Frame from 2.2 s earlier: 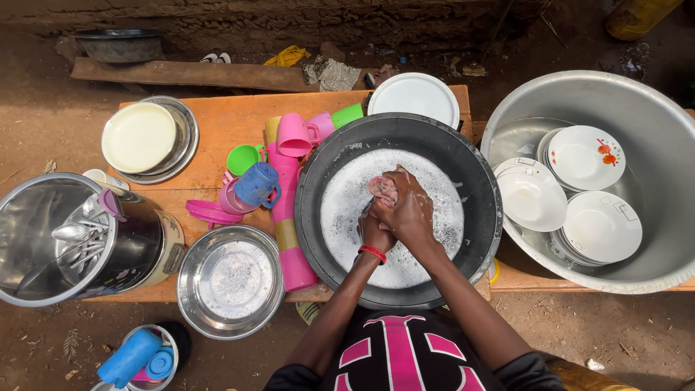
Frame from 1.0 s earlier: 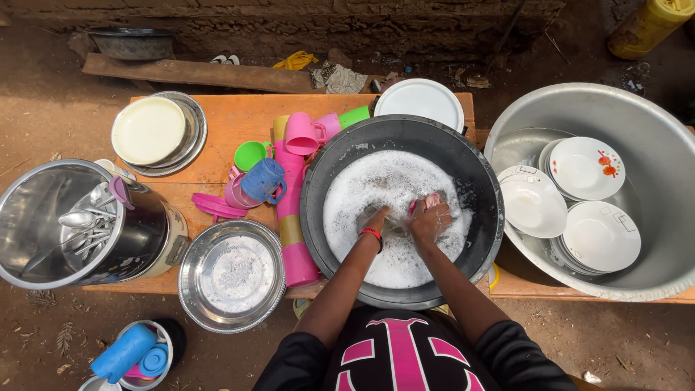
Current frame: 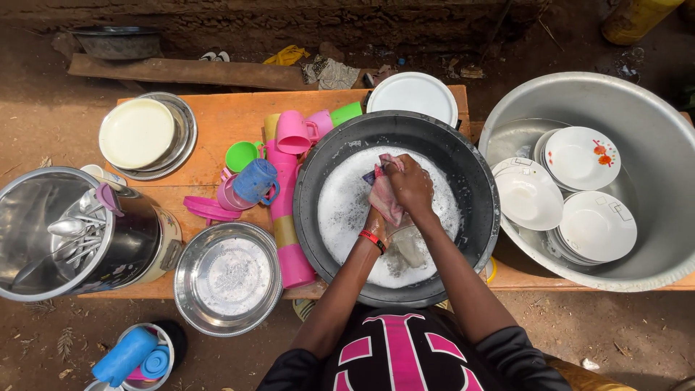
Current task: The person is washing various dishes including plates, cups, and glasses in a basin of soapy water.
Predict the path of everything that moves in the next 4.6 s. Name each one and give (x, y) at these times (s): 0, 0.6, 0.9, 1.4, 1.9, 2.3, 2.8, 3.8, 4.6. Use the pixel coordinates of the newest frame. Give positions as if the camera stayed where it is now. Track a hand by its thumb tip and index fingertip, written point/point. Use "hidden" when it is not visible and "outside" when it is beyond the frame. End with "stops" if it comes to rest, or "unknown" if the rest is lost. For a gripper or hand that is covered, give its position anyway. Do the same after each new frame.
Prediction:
pink dishcloth: (383, 192) (406, 198) (415, 196) (413, 203) (394, 204) (407, 208) (433, 205) (379, 197) (404, 217)
clear drinking glass: (403, 236) (386, 206) (399, 207) (387, 219) (395, 226) (376, 202) (380, 204) (365, 215) (366, 190)
left hand: (386, 177)/(403, 169) (371, 183)/(381, 181) (413, 220)/(401, 183) (391, 211)/(388, 204) (389, 210)/(400, 207) (379, 205)/(387, 196) (369, 201)/(380, 197) (365, 199)/(370, 200) (364, 189)/(372, 192)
right hand: (390, 167)/(394, 167) (414, 183)/(406, 178) (422, 179)/(415, 172) (412, 184)/(404, 180) (387, 188)/(378, 192) (408, 188)/(417, 176) (414, 213)/(439, 194) (392, 167)/(375, 174) (403, 183)/(411, 205)

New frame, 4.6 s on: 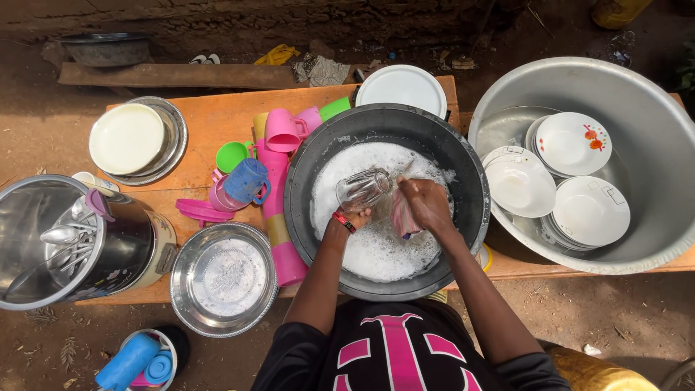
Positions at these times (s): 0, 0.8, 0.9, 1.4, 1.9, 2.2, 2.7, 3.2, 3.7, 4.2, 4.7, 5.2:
pink dishcloth: (404, 213) (417, 235) (417, 235) (417, 235) (417, 235) (417, 235) (417, 235) (417, 235) (413, 215) (413, 221) (401, 207) (384, 206)
clear drinking glass: (364, 188) (428, 174) (454, 169) (569, 172) (537, 230) (531, 224) (537, 222) (529, 223) stops
clear drinking glass: hidden hidden hidden hidden hidden hidden hidden hidden hidden (394, 230) (389, 212) (377, 212)
left hand: (362, 186)/(370, 189) (413, 182)/(410, 180) (429, 184)/(427, 182) (390, 213)/(380, 205) (374, 239)/(361, 226) (369, 243)/(357, 231) (385, 258)/(366, 243) (378, 269)/(367, 252) (380, 266)/(373, 248) (382, 255)/(381, 230) (383, 238)/(381, 193) (381, 238)/(380, 197)
right hand: (400, 180)/(409, 201) (425, 177)/(435, 160) (455, 170)/(449, 159) (569, 192)/(557, 187) (537, 234)/(536, 236) (535, 235)/(534, 233) (525, 219)/(528, 225) (525, 221)/(526, 226) (407, 215)/(406, 194) (415, 228)/(406, 215) (409, 223)/(406, 196) (410, 231)/(382, 211)

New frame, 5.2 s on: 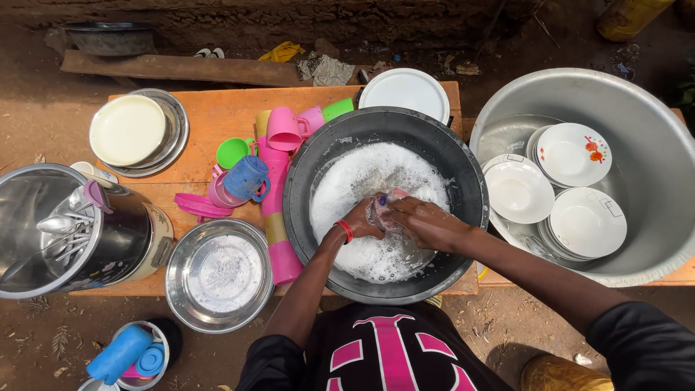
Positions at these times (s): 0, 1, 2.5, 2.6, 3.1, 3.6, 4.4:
pink dishcloth: (388, 207) (389, 217) (392, 183) (389, 196) (384, 198) (375, 187) (399, 218)
clear drinking glass: (380, 213) (381, 210) (390, 174) (383, 185) (374, 173) (368, 179) (350, 197)
left hand: (384, 239)/(384, 198) (393, 223)/(395, 191) (393, 192)/(383, 165) (390, 175)/(391, 169) (374, 166)/(385, 158) (355, 153)/(360, 155) (347, 177)/(348, 183)
right hand: (414, 234)/(386, 213) (387, 206)/(383, 209) (400, 202)/(399, 182) (396, 210)/(390, 190) (397, 189)/(388, 174) (384, 207)/(379, 181) (407, 206)/(404, 199)

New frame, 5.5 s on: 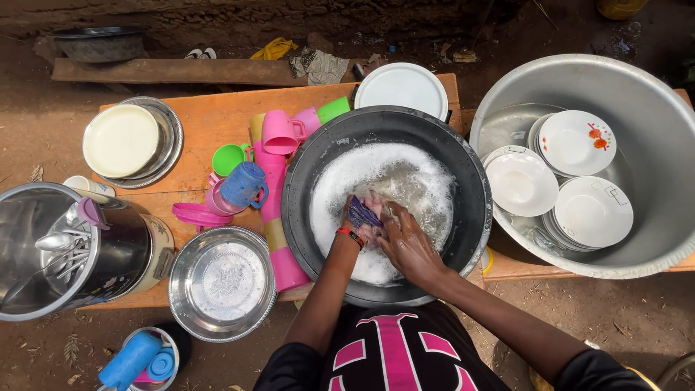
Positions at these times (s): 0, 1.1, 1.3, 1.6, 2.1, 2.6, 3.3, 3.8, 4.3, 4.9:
pink dishcloth: (368, 216) (371, 213) (367, 206) (362, 212) (360, 201) (406, 224) (356, 219) (350, 184) (380, 197) (373, 260)
clear drinking glass: (361, 215) (370, 206) (359, 194) (357, 195) (350, 193) (348, 204) (347, 213) (357, 213) (356, 213) (363, 198)
left hand: (353, 193)/(369, 191) (363, 187)/(372, 192) (361, 182)/(369, 189) (355, 181)/(365, 186) (352, 180)/(359, 180) (343, 187)/(343, 186) (342, 188)/(354, 191) (347, 188)/(358, 185) (348, 188)/(352, 181) (367, 177)/(351, 166)
right hand: (381, 241)/(383, 214) (368, 224)/(370, 216) (368, 199)/(365, 206) (366, 207)/(366, 201) (363, 204)/(363, 203) (406, 222)/(416, 215) (354, 213)/(359, 205) (348, 181)/(354, 177) (380, 177)/(382, 190) (390, 185)/(359, 195)

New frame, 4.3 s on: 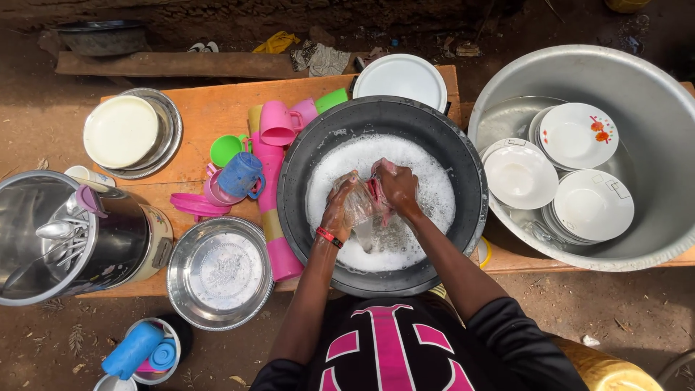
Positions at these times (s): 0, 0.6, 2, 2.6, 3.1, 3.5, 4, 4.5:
pink dishcloth: (380, 187) (372, 249) (368, 230) (372, 219) (368, 217) (368, 221) hidden hidden
clear drinking glass: (356, 203) (362, 187) (552, 153) (510, 137) (489, 137) (491, 133) hidden hidden
left hand: (348, 177)/(352, 171) (367, 166)/(350, 155) (379, 249)/(369, 222) (391, 249)/(380, 227) (389, 245)/(374, 227) (388, 247)/(372, 227) (397, 217)/(362, 181) (382, 174)/(383, 180)
right hand: (380, 166)/(382, 180) (390, 174)/(359, 184) (535, 151)/(551, 143) (493, 137)/(521, 135) (478, 146)/(493, 138) (480, 132)/(484, 129) (427, 153)/(428, 141) (374, 225)/(382, 198)

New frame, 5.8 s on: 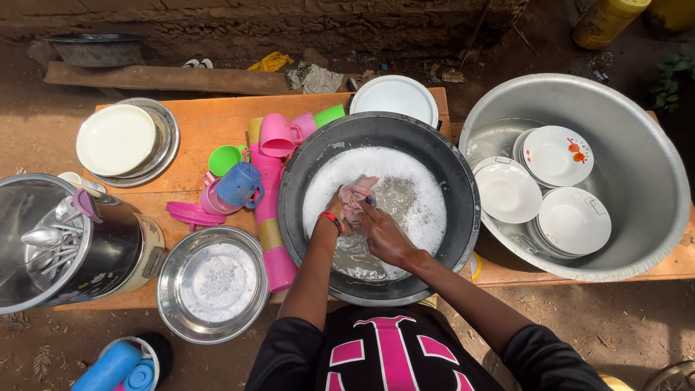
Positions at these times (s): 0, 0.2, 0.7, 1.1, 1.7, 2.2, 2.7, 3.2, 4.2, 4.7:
pink dishcloth: (356, 200) (354, 199) (362, 199) (359, 200) (361, 195) (370, 188) (359, 194) (368, 191) (378, 189) (375, 197)
clear drinking glass: (347, 209) (347, 208) (354, 202) (353, 202) (350, 188) (355, 178) (355, 180) (360, 178) (365, 183) (369, 182)
left hand: (350, 178)/(371, 190) (362, 183)/(372, 187) (356, 182)/(369, 191) (353, 184)/(360, 197) (354, 177)/(359, 180) (365, 169)/(369, 172) (357, 170)/(363, 175) (367, 170)/(373, 176) (368, 166)/(372, 167) (372, 173)/(384, 167)
right hand: (373, 234)/(360, 209) (377, 232)/(357, 214) (370, 225)/(354, 211) (357, 218)/(351, 211) (366, 191)/(353, 190) (375, 213)/(359, 198) (362, 195)/(359, 181) (370, 220)/(364, 201) (367, 208)/(369, 195) (363, 236)/(363, 212)

